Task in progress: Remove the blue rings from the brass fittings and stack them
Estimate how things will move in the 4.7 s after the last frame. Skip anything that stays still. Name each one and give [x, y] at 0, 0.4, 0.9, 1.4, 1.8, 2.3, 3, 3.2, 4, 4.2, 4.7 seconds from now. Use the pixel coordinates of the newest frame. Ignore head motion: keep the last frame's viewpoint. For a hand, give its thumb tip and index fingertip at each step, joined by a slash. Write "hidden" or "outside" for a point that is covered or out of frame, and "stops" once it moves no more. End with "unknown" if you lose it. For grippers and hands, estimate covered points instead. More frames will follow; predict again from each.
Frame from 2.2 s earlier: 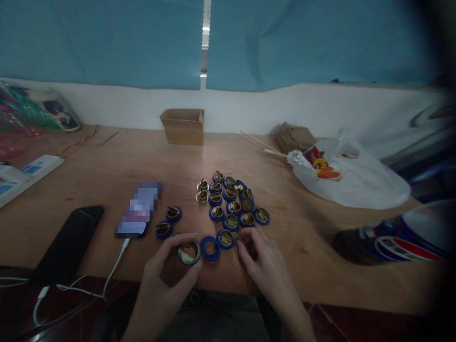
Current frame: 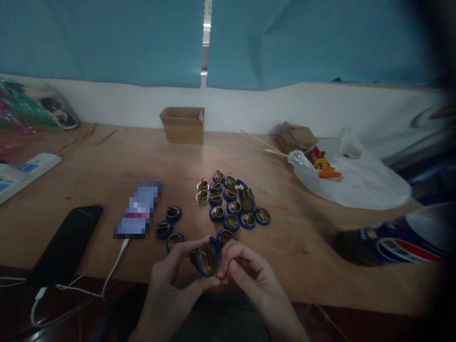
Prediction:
brass fitting with blue ring: [207, 258] [205, 261] [207, 267] [209, 269] [212, 275] [211, 275] [208, 266] [209, 267] [208, 270] [208, 271] [210, 267]
left hand: [213, 276]/[206, 243] [209, 273]/[209, 245] [211, 276]/[215, 249] [213, 280]/[213, 250] [214, 285]/[219, 257] [213, 286]/[221, 259] [202, 252]/[212, 252] [202, 254]/[213, 255] [205, 252]/[215, 269] [205, 252]/[215, 273] [206, 249]/[211, 265]
right hand: [230, 259]/[225, 271] [229, 253]/[226, 268] [220, 255]/[218, 266] [219, 256]/[221, 257] [224, 271]/[232, 264] [221, 268]/[233, 267] [212, 255]/[216, 271] [212, 254]/[218, 274] stops

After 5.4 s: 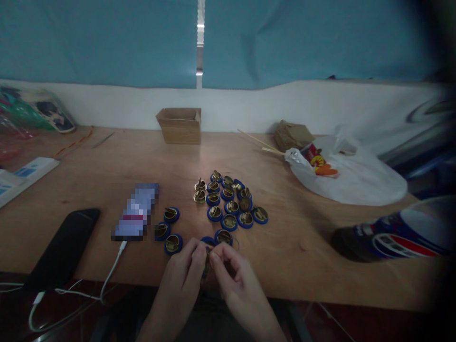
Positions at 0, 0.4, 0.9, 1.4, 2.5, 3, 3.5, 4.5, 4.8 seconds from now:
brass fitting with blue ring: [206, 265] [206, 265] [204, 263] [203, 259] [195, 252] [195, 227] [188, 229] [183, 230] [183, 230]
left hand: [203, 244]/[210, 264] [202, 248]/[211, 250] [198, 243]/[212, 247] [189, 249]/[204, 242] [202, 258]/[195, 242] [198, 232]/[203, 223] [185, 233]/[197, 228] [208, 253]/[211, 239] [205, 255]/[212, 238]
right hand: [209, 249]/[212, 271] [210, 248]/[216, 272] [211, 249]/[214, 273] [214, 257]/[214, 263] [212, 261]/[200, 264] [255, 234]/[248, 239] [245, 237]/[241, 246] [254, 225]/[255, 226] [243, 224]/[245, 224]

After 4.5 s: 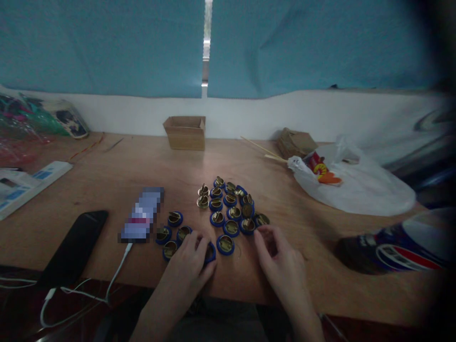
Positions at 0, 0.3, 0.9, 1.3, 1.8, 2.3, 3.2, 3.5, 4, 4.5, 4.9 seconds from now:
blue ring: [209, 252] [211, 250] [203, 248] [202, 215] [206, 196] [202, 198] [201, 235] [215, 258] [212, 252] [209, 257] [211, 265]
brass fitting: [203, 201] [203, 201] [203, 201] [203, 201] [204, 199] [200, 200] [200, 236] [213, 261] [212, 261] [209, 271] [211, 276]
left hand: [209, 258]/[213, 245] [206, 260]/[214, 244] [204, 255]/[206, 242] [203, 225]/[205, 206] [211, 201]/[208, 194] [205, 196]/[203, 200] [190, 247]/[198, 239] [198, 276]/[214, 265] [198, 271]/[209, 262] [199, 281]/[209, 275] [202, 280]/[212, 275]
right hand: [255, 231]/[257, 233] [245, 230]/[247, 231] [244, 229]/[247, 236] [246, 230]/[248, 233] [244, 230]/[248, 233] [247, 226]/[257, 224] [265, 244]/[262, 246] [219, 262]/[209, 245] [217, 269]/[205, 244] [216, 280]/[199, 246] [215, 284]/[203, 248]

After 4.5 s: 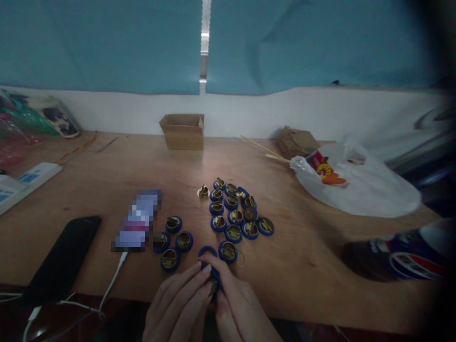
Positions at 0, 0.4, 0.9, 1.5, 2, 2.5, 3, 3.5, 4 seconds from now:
blue ring: [213, 280] [216, 287] [217, 277] [215, 286] [216, 305] [217, 310] [210, 289] [196, 275] [203, 272]
brass fitting: [212, 285] [213, 291] [217, 280] [215, 298] [215, 321] [217, 330] [213, 301] [193, 285] [197, 287]
left hand: [200, 297]/[211, 290] [204, 296]/[215, 291] [204, 284]/[204, 257] [203, 287]/[210, 282] [203, 302]/[211, 296] [206, 303]/[212, 313] [207, 296]/[212, 285] [186, 264]/[200, 268] [208, 280]/[206, 269]
right hand: [219, 294]/[199, 256] [218, 298]/[203, 257] [226, 284]/[214, 253] [229, 293]/[212, 268] [228, 318]/[209, 291] [226, 316]/[211, 311] [227, 292]/[210, 286] [262, 255]/[255, 253] [217, 291]/[207, 281]

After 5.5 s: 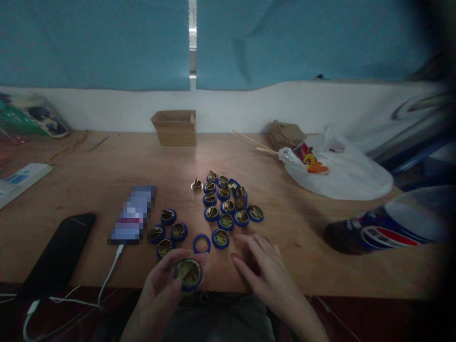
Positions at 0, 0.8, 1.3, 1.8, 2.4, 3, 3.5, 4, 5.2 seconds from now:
blue ring: [189, 275] [181, 276] [182, 273] [183, 275] [191, 273] [197, 259] [195, 260] [198, 260] [194, 278]
brass fitting: [189, 275] [181, 276] [182, 272] [184, 275] [191, 273] [198, 260] [196, 261] [199, 261] [195, 280]
left hand: [181, 276]/[188, 253] [175, 277]/[179, 255] [175, 271]/[179, 252] [179, 283]/[180, 257] [194, 291]/[184, 245] [201, 268]/[201, 239] [190, 267]/[198, 242] [187, 265]/[201, 243] [189, 280]/[197, 262]
right hand: [239, 255]/[234, 242] [237, 261]/[235, 250] [232, 262]/[233, 251] [234, 262]/[230, 256] [232, 259]/[232, 269] [224, 248]/[218, 265] [211, 247]/[209, 260] [205, 254]/[206, 263] [197, 279]/[204, 284]

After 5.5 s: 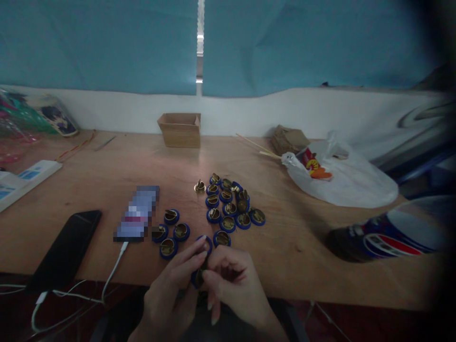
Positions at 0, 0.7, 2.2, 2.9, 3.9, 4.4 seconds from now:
blue ring: [198, 275] [200, 258] [201, 262] [198, 220] hidden hidden
brass fitting: [199, 277] [201, 258] [199, 265] [197, 217] hidden hidden
left hand: [190, 275]/[204, 258] [201, 269]/[205, 243] [200, 273]/[197, 258] [197, 217]/[198, 215] [233, 227]/[229, 218] [229, 221]/[229, 218]
right hand: [201, 271]/[209, 281] [203, 241]/[205, 255] [209, 254]/[209, 266] [238, 230]/[240, 234] [247, 251]/[237, 232] [258, 264]/[249, 250]

